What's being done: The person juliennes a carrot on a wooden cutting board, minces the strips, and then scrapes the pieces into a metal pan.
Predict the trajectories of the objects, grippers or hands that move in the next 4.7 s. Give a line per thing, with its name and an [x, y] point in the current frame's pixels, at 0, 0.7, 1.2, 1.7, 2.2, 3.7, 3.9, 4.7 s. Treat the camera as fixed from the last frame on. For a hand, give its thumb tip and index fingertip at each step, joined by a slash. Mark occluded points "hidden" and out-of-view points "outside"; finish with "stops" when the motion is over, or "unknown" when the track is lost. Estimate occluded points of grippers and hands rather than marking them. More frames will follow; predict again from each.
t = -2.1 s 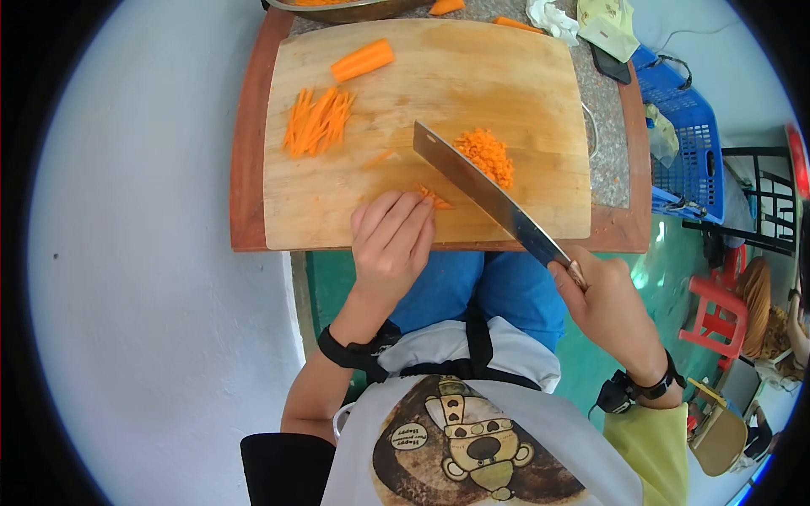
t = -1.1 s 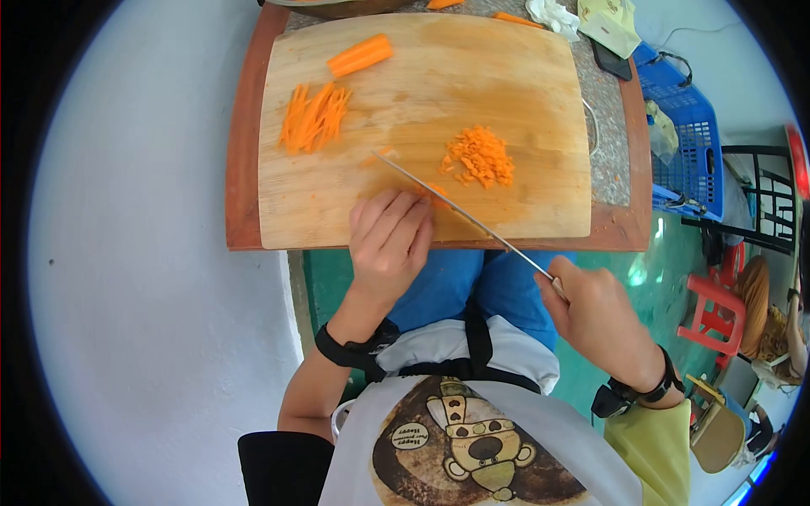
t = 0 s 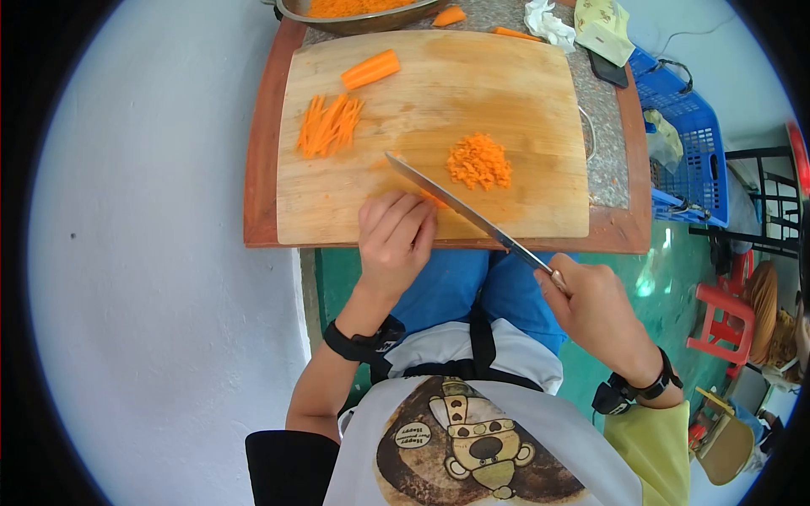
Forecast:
steel cleaver with black handle: [481, 223] [482, 218] [492, 206] [480, 211] [493, 198] [495, 203] [501, 201] [491, 203]
left hand: [426, 210]/[427, 203] [427, 211]/[429, 204] [430, 203]/[430, 196] [430, 204]/[430, 199] [430, 202]/[430, 197] [433, 197]/[430, 190] [432, 197]/[429, 191] [404, 135]/[406, 140]
right hand: [541, 279]/[561, 287] [542, 274]/[559, 272] [551, 261]/[567, 268] [538, 266]/[559, 273] [552, 253]/[572, 262] [552, 257]/[568, 262] [561, 258]/[575, 265] [551, 247]/[574, 252]

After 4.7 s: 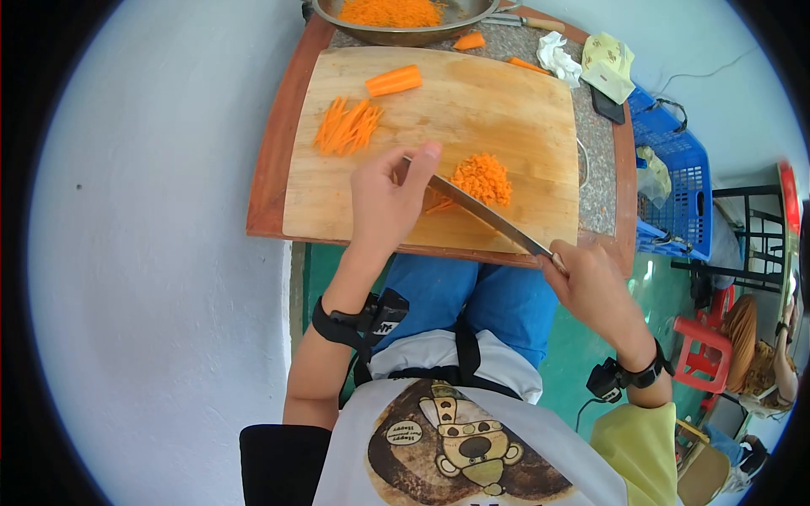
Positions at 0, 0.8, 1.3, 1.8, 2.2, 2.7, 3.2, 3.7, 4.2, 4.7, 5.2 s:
steel cleaver with black handle: [491, 218] [490, 223] [484, 213] [500, 225] [480, 220] [487, 222] [465, 207] [477, 215] [474, 222] stops
left hand: [424, 145]/[422, 150] [412, 146]/[418, 166] [417, 125]/[413, 158] [424, 147]/[425, 180] [407, 142]/[411, 169] [409, 150]/[412, 174] [374, 147]/[387, 172] [392, 157]/[398, 182] [387, 163]/[394, 187] [381, 155]/[395, 183] [388, 161]/[399, 188]
right hand: [543, 261]/[563, 268] [537, 262]/[555, 269] [527, 256]/[541, 265] [549, 263]/[563, 270] [531, 261]/[543, 267] [541, 261]/[555, 266] [525, 243]/[541, 248] [539, 247]/[554, 252] [531, 253]/[550, 258] [539, 252]/[554, 255] [539, 260]/[555, 259]

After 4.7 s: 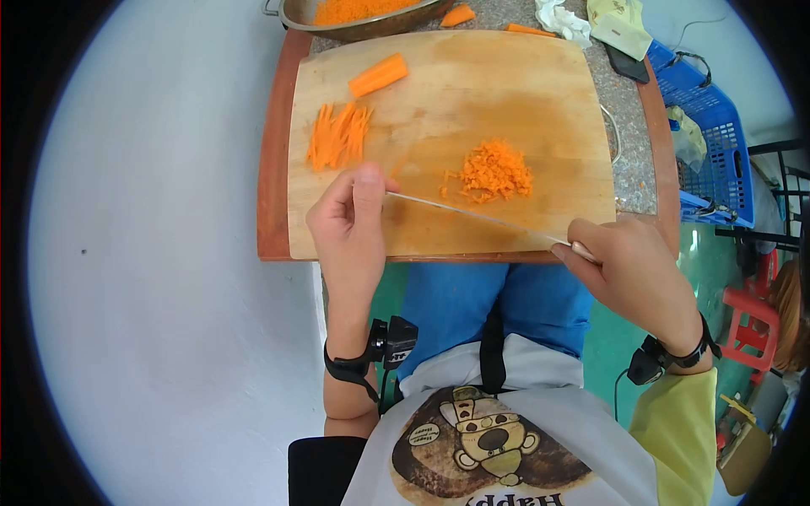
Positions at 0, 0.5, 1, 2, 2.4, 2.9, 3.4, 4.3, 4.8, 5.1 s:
steel cleaver with black handle: [489, 220] [489, 227] [468, 218] [482, 234] [475, 231] [479, 234] [476, 237] [472, 238] [470, 238] [462, 235]
left hand: [361, 165]/[390, 191] [368, 171]/[394, 197] [342, 165]/[376, 191] [359, 179]/[388, 201] [351, 178]/[383, 200] [354, 182]/[384, 207] [356, 185]/[380, 206] [347, 189]/[379, 213] [345, 190]/[377, 214] [336, 189]/[368, 208]
right hand: [569, 252]/[588, 254] [570, 261]/[589, 259] [547, 250]/[569, 254] [560, 266]/[581, 266] [549, 262]/[570, 263] [554, 265]/[577, 267] [553, 267]/[572, 265] [549, 265]/[573, 265] [547, 266]/[570, 268] [541, 264]/[562, 267]

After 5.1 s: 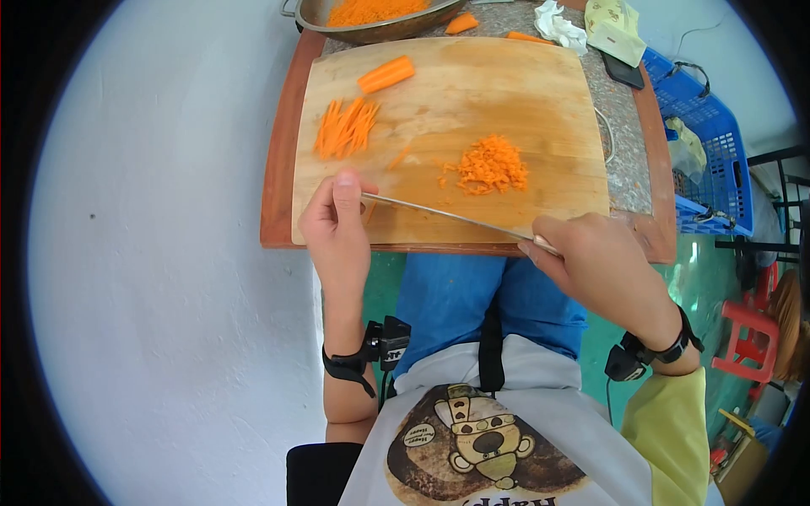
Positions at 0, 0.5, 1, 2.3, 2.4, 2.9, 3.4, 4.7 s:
steel cleaver with black handle: [456, 218] [527, 162] [546, 147] [538, 176] [539, 171] [526, 192] [501, 202] [472, 194]
left hand: [340, 170]/[369, 193] [342, 197]/[355, 189] [430, 166]/[434, 155] [443, 192]/[436, 172] [450, 200]/[445, 181] [395, 184]/[393, 181] [404, 177]/[409, 180] [372, 173]/[386, 182]
right hand: [532, 248]/[553, 252] [588, 209]/[610, 217] [607, 207]/[624, 224] [603, 233]/[623, 246] [604, 230]/[621, 242] [596, 244]/[618, 253] [577, 230]/[596, 228] [550, 210]/[576, 207]

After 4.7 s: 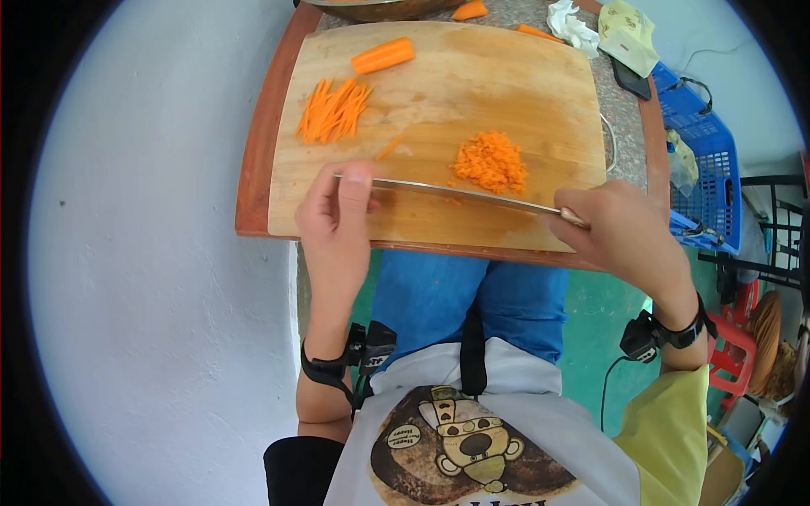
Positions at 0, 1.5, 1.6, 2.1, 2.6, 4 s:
steel cleaver with black handle: [471, 195] [460, 204] [458, 199] [491, 172] [545, 128] [556, 124]
left hand: [361, 164]/[375, 174] [333, 170]/[364, 186] [333, 164]/[362, 179] [460, 211]/[442, 214] [398, 182]/[387, 185] [391, 187]/[387, 192]
right hand: [551, 219]/[578, 218] [537, 229]/[567, 225] [537, 228]/[567, 224] [555, 234]/[579, 247] [606, 204]/[620, 220] [611, 180]/[626, 193]

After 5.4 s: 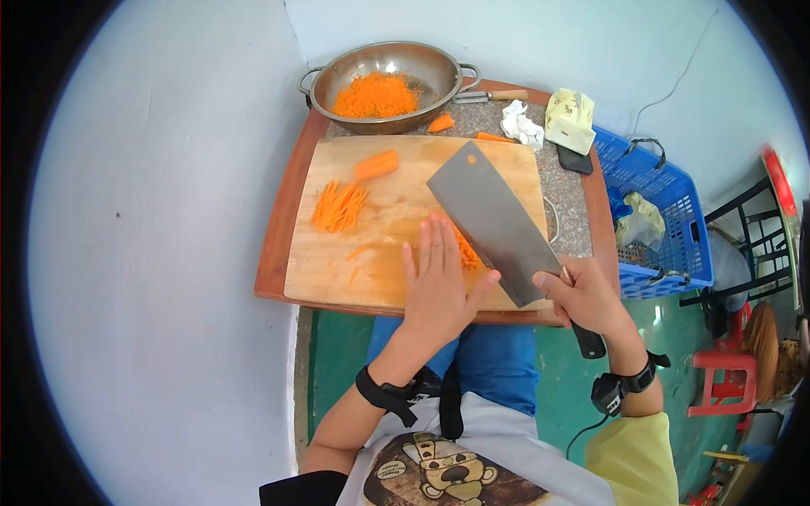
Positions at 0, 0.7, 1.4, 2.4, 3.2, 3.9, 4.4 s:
steel cleaver with black handle: [501, 233] [514, 239] [534, 264] [544, 264] [514, 277] [517, 193] [513, 189]
right hand: [537, 277]/[551, 297] [567, 271]/[565, 246] [574, 288]/[571, 260] [583, 287]/[580, 262] [555, 283]/[553, 264] [548, 214]/[560, 197] [541, 199]/[557, 186]

